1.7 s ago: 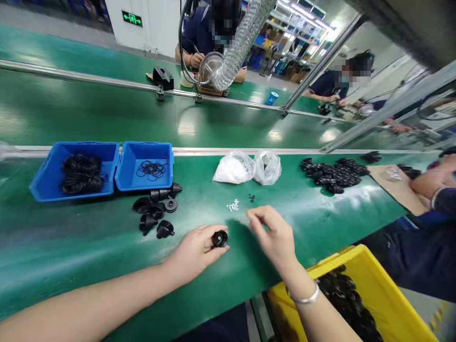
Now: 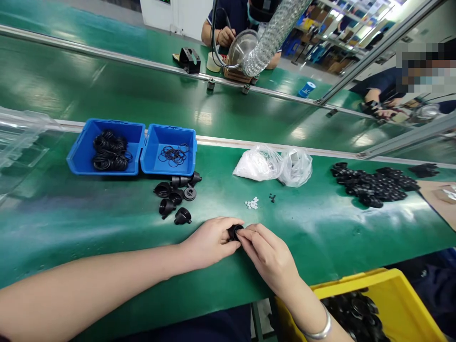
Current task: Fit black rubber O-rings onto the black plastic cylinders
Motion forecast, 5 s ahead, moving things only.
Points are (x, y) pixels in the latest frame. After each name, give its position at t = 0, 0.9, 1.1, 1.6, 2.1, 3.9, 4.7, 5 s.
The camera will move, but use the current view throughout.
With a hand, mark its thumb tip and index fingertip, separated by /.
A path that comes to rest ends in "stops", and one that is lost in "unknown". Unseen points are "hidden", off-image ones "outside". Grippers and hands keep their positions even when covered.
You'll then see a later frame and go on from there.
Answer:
left hand: (239, 244)/(246, 227) (237, 239)/(243, 222) (236, 240)/(243, 222) (233, 238)/(242, 223) (247, 232)/(248, 219) (240, 252)/(246, 236) (207, 198)/(211, 180) (210, 203)/(219, 191)
right hand: (244, 238)/(236, 233) (243, 245)/(234, 225) (243, 245)/(233, 225) (242, 246)/(231, 225) (255, 237)/(253, 216) (338, 213)/(344, 212) (298, 211)/(293, 204) (271, 204)/(265, 201)

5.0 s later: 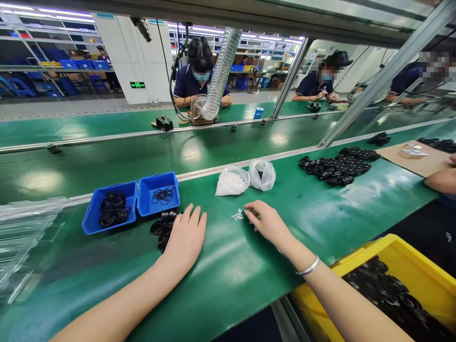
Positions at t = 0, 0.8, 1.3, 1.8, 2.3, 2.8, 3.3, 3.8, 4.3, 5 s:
black plastic cylinder: hidden hidden (205, 218) (215, 226) (215, 229) (214, 239) (219, 241) stops
tiny black rubber O-ring: hidden hidden hidden hidden hidden hidden hidden hidden (253, 206) (241, 217)
tiny white plastic insert: hidden hidden hidden hidden (246, 215) (233, 226) (219, 241) stops
left hand: (198, 225)/(204, 213) (189, 222)/(194, 217) (212, 223)/(210, 214) (211, 216)/(220, 215) (211, 218)/(222, 216) (229, 247)/(227, 234) (221, 249)/(229, 230) (226, 251)/(230, 234) stops
right hand: (247, 211)/(244, 210) (247, 214)/(245, 217) (248, 218)/(246, 214) (248, 216)/(248, 218) (248, 215)/(248, 220) (237, 226)/(237, 231) (225, 248)/(218, 241) (234, 238)/(228, 239) (256, 209)/(256, 211) (246, 221)/(242, 220)

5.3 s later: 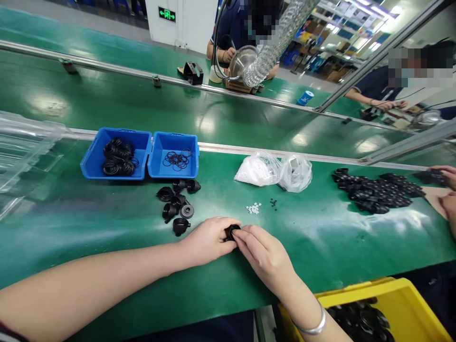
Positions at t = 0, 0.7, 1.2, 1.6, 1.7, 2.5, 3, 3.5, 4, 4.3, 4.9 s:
black plastic cylinder: (232, 232) (232, 230) (230, 226) (230, 226) (230, 226) (235, 234) (232, 246) (343, 206) hidden hidden hidden
left hand: (234, 244)/(244, 229) (234, 244)/(242, 227) (232, 239)/(240, 224) (232, 238)/(240, 225) (232, 237)/(239, 225) (240, 233)/(247, 232) (240, 245)/(241, 230) (246, 241)/(246, 233) (240, 254)/(252, 242) (204, 205)/(213, 192) (193, 197)/(198, 197)
right hand: (239, 239)/(232, 233) (240, 240)/(233, 231) (238, 245)/(229, 224) (238, 246)/(230, 224) (238, 246)/(230, 224) (248, 245)/(242, 221) (232, 260)/(228, 240) (336, 210)/(336, 210) (331, 213)/(338, 209) (278, 214)/(274, 208) (267, 206)/(264, 207)

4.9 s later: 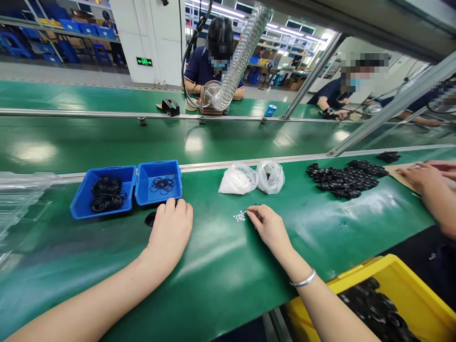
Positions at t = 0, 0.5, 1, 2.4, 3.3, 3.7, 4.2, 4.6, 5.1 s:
tiny black rubber O-ring: hidden hidden hidden hidden hidden hidden (259, 213) (228, 238) (220, 242)
tiny white plastic insert: hidden hidden hidden (242, 221) (229, 237) (222, 244) (222, 243) (221, 242) hidden
left hand: (178, 216)/(184, 216) (186, 221)/(195, 218) (224, 228)/(229, 227) (233, 247)/(228, 232) (219, 253)/(230, 236) (229, 253)/(230, 238) stops
right hand: (250, 212)/(248, 213) (251, 213)/(249, 217) (249, 211)/(248, 216) (244, 222)/(244, 227) (225, 251)/(219, 248) (264, 216)/(264, 215) (263, 214)/(262, 217) (233, 238)/(232, 240) (228, 246)/(221, 244)

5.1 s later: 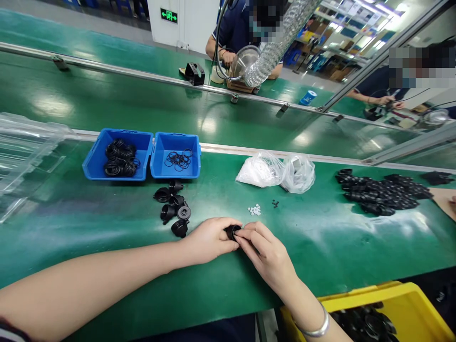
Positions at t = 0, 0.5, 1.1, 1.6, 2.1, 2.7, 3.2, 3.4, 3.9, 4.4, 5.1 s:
black plastic cylinder: (233, 232) (232, 229) (235, 232) (238, 247) (310, 223) hidden hidden hidden hidden hidden hidden
black plastic cylinder: (180, 228) (180, 228) (180, 228) (180, 228) (180, 228) (180, 228) hidden hidden hidden hidden (232, 237)
left hand: (241, 247)/(246, 233) (237, 243)/(242, 227) (247, 233)/(247, 228) (248, 246)/(247, 235) (249, 250)/(247, 235) (240, 259)/(251, 247) (174, 248)/(200, 238) (173, 239)/(194, 225) (193, 234)/(203, 229) (241, 268)/(238, 248) (253, 258)/(246, 235)
right hand: (242, 240)/(236, 236) (241, 247)/(230, 229) (255, 237)/(248, 220) (245, 258)/(238, 232) (305, 224)/(309, 217) (335, 218)/(339, 215) (311, 225)/(308, 212) (288, 219)/(283, 210) (265, 214)/(264, 219) stops

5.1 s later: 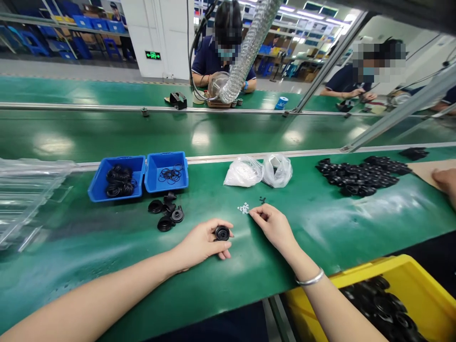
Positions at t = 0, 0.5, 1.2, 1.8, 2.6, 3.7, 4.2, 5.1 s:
black plastic cylinder: (222, 233) (224, 234) (225, 237) (227, 240) (226, 235) (224, 234) (223, 233) (320, 193)
tiny black rubber O-ring: hidden hidden hidden (263, 204) (235, 226) hidden hidden hidden
tiny white plastic insert: (249, 212) (231, 230) (229, 235) (227, 240) (226, 235) hidden hidden hidden
left hand: (237, 245)/(233, 229) (230, 245)/(233, 229) (223, 245)/(233, 226) (234, 248)/(236, 234) (234, 245)/(234, 230) (225, 243)/(232, 229) (229, 233)/(234, 228) (236, 239)/(236, 232)
right hand: (251, 211)/(251, 216) (239, 232)/(234, 233) (228, 243)/(224, 239) (266, 206)/(266, 207) (240, 225)/(239, 229) (231, 246)/(220, 236) (243, 236)/(233, 217) (315, 201)/(327, 193)

